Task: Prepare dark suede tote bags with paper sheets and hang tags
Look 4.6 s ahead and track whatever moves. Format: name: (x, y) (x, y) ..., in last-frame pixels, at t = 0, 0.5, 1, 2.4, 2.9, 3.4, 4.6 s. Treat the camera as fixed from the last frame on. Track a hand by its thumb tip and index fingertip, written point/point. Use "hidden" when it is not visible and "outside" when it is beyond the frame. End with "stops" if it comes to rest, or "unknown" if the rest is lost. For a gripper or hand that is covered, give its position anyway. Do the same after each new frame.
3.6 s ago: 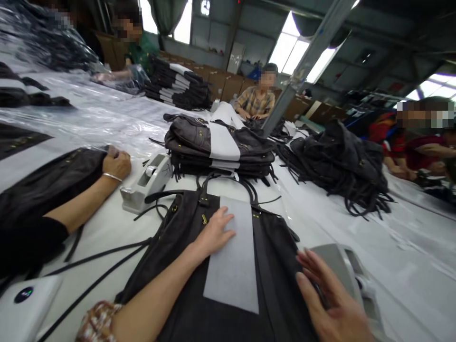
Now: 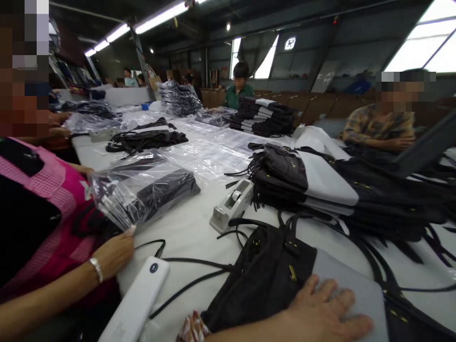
white paper strip: (349, 299) (348, 313) outside (369, 304) outside outside outside
dark suede tote bag: (306, 299) (306, 299) outside (301, 290) outside outside outside

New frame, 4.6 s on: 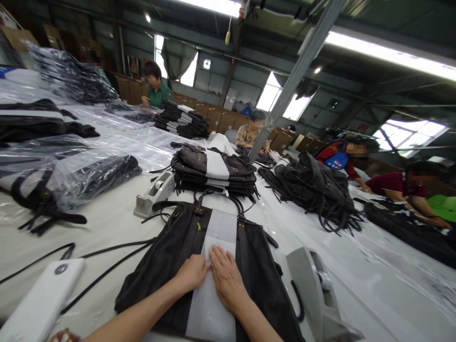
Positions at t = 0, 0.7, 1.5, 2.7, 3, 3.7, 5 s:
white paper strip: (216, 271) (218, 269) (216, 276) (216, 275) (217, 272) (217, 260) (216, 276)
piece of clear tape: hidden hidden hidden outside (260, 290) (212, 230) hidden
left hand: (209, 260)/(205, 268) (232, 308)/(224, 266) (228, 312)/(226, 282) (229, 312)/(226, 280) (231, 310)/(227, 276) (231, 305)/(227, 271) (230, 314)/(227, 283)
right hand: (216, 266)/(208, 250) (219, 258)/(215, 242) unknown

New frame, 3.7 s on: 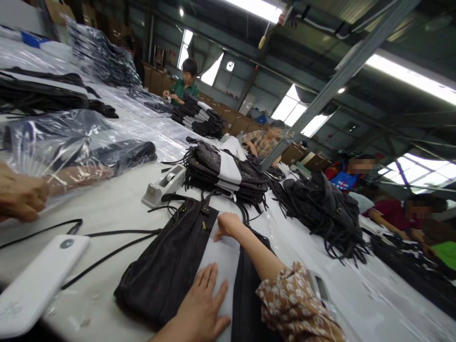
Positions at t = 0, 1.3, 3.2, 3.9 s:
white paper strip: (219, 266) (217, 283) (219, 279) (219, 266)
piece of clear tape: hidden hidden (277, 301) (219, 239)
left hand: (231, 318)/(229, 280) (228, 327)/(227, 292) (222, 328)/(222, 292) (224, 314)/(230, 283)
right hand: (215, 235)/(221, 228) outside (277, 307)/(273, 305) (230, 249)/(227, 243)

